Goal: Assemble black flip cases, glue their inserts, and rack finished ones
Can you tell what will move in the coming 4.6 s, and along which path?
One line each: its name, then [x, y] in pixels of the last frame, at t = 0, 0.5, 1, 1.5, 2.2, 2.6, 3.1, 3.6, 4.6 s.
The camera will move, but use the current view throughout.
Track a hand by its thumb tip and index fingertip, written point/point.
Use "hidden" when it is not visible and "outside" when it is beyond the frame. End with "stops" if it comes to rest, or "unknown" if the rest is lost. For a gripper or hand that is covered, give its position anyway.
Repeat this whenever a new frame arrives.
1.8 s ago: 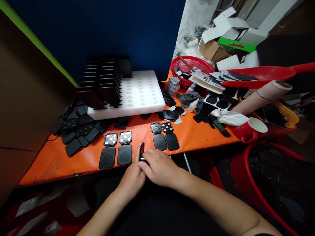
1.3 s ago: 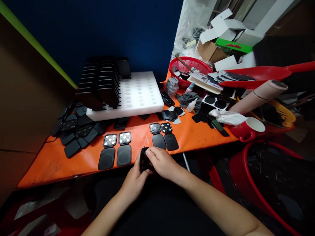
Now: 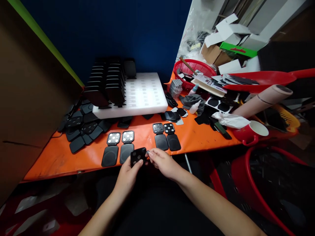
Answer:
black flip case with dotted panel: [139, 157] [153, 165] [144, 155] [154, 166] [143, 145] [137, 140] [134, 140] stops
black flip case with dotted panel: [160, 136] [160, 136] [160, 136] [160, 136] [160, 136] [160, 137] [148, 146] [152, 151] [153, 150]
small metal rod tool: [148, 155] [152, 158] [155, 162] [161, 167] hidden hidden [159, 142] [155, 147] hidden
left hand: [144, 159]/[144, 154] [150, 170]/[156, 159] [146, 154]/[144, 153] [150, 170]/[156, 161] [144, 134]/[142, 123] [164, 159]/[160, 143] [152, 146]/[153, 140] [156, 160]/[154, 142] [156, 161]/[154, 143]
right hand: [149, 151]/[148, 158] [157, 156]/[160, 164] [153, 155]/[150, 163] [155, 158]/[156, 164] [161, 141]/[162, 136] [161, 136]/[163, 136] [161, 142]/[158, 144] [155, 150]/[155, 153] [154, 155]/[154, 158]

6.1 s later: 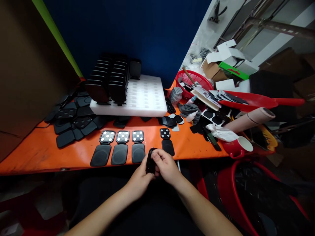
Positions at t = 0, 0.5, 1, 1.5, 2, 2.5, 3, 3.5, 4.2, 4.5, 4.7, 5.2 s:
black flip case with dotted panel: [151, 161] [149, 159] [149, 159] [148, 160] [156, 174] [146, 163] [152, 164] [151, 162] [153, 166] [162, 173] [162, 171] [146, 154]
small metal rod tool: hidden hidden hidden hidden hidden [162, 166] [159, 170] [156, 173] [164, 163] [170, 174] [170, 171] [189, 167]
left hand: [152, 175]/[153, 151] [148, 172]/[150, 149] [154, 166]/[153, 152] [151, 164]/[154, 155] [147, 180]/[160, 165] [148, 160]/[151, 161] [152, 167]/[155, 162] [150, 163]/[152, 162] [155, 168]/[157, 161] [160, 179]/[167, 169] [160, 178]/[167, 168] [151, 152]/[146, 145]
right hand: [153, 153]/[152, 159] [151, 163]/[150, 167] [149, 160]/[151, 167] [156, 155]/[157, 165] [159, 161]/[159, 170] [164, 157]/[157, 167] [156, 164]/[156, 174] [156, 164]/[152, 176] [160, 161]/[159, 171] [167, 163]/[167, 171] [167, 162]/[168, 170] [189, 160]/[187, 163]

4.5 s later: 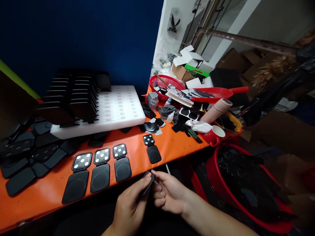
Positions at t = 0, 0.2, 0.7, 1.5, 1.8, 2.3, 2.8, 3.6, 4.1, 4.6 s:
black flip case with dotted panel: [148, 185] [149, 183] [130, 170] [139, 167] [136, 156] [136, 156] [133, 147] stops
black flip case with dotted panel: [152, 148] [152, 148] [152, 148] [152, 148] [152, 148] [148, 149] [143, 149] stops
black flip case with dotted panel: hidden hidden hidden hidden hidden hidden hidden [46, 151] [28, 159] [26, 170]
small metal rod tool: [156, 183] [156, 180] [177, 168] hidden hidden hidden hidden hidden [173, 164] hidden
left hand: [147, 192]/[152, 180] [147, 191]/[152, 178] [134, 166]/[129, 159] [132, 163]/[124, 150] [136, 175]/[138, 159] [138, 173]/[141, 157] [138, 174]/[140, 158] [69, 164]/[65, 151] [45, 169]/[51, 157] [39, 184]/[45, 173]
right hand: [152, 172]/[153, 181] [152, 171]/[155, 179] [175, 161]/[175, 164] [144, 166]/[140, 164] [142, 153]/[138, 151] [151, 156]/[150, 148] [162, 158]/[162, 155] unknown

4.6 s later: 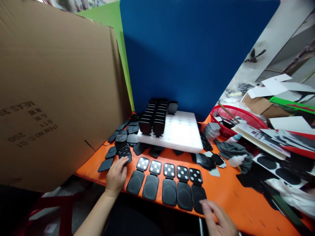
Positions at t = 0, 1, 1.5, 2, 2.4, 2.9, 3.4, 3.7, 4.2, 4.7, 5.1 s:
black flip case with dotted panel: [124, 153] [135, 160] [162, 185] [172, 189] [184, 207] [191, 213] [187, 215] [187, 218] [185, 217] [188, 217] [191, 215]
left hand: [125, 165]/[129, 159] [117, 162]/[125, 149] [153, 180]/[156, 175] [168, 190]/[166, 183] [184, 220]/[191, 218] [189, 217]/[197, 216] [182, 208]/[199, 221] [180, 210]/[199, 222] [179, 208]/[196, 220] [182, 208]/[199, 219] [193, 235]/[201, 227]
right hand: [204, 205]/[201, 204] [137, 165]/[135, 167] [184, 187]/[174, 172] [183, 183]/[182, 177] [187, 183]/[181, 188] [195, 185]/[188, 187] [194, 183]/[187, 186] [192, 183]/[184, 185] [198, 183]/[185, 183] [193, 186]/[187, 185] [196, 187]/[190, 189]

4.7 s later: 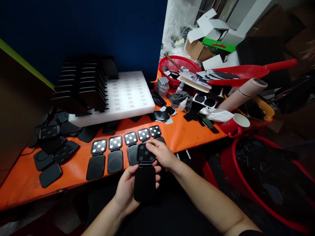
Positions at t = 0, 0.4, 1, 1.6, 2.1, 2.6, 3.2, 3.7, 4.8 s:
black flip case with dotted panel: [145, 169] [146, 167] [145, 169] [149, 167] [151, 166] [145, 169] [136, 163] [129, 167] hidden
left hand: [141, 165]/[155, 164] [150, 179]/[157, 168] [147, 177]/[157, 169] [151, 171]/[155, 166] [153, 167]/[159, 167] [135, 164]/[146, 154] [137, 163]/[139, 152] [129, 170]/[119, 159] unknown
right hand: [146, 144]/[143, 145] [148, 143]/[146, 147] [147, 144]/[145, 148] [146, 150]/[144, 148] [150, 154]/[150, 153] [155, 183]/[144, 172] [139, 169]/[134, 159] [131, 171]/[126, 171] [101, 215]/[105, 218]

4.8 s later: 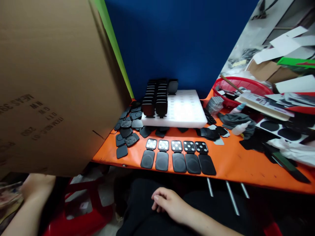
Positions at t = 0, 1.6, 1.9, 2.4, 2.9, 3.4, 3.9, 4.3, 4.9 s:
black flip case with ring panel: [121, 146] [121, 146] [120, 145] [111, 138] [159, 151] [179, 142] [180, 163] [190, 171] [191, 171]
black flip case with dotted panel: [132, 140] [132, 140] [132, 140] [119, 148] [155, 169] [142, 154] [130, 141] stops
right hand: [153, 196]/[153, 202] [155, 191]/[155, 196] [161, 190]/[159, 195] [166, 182]/[162, 184] [174, 146]/[170, 144] [192, 144]/[188, 145] [194, 157]/[190, 149] [191, 155]/[191, 154] [199, 156]/[193, 150]

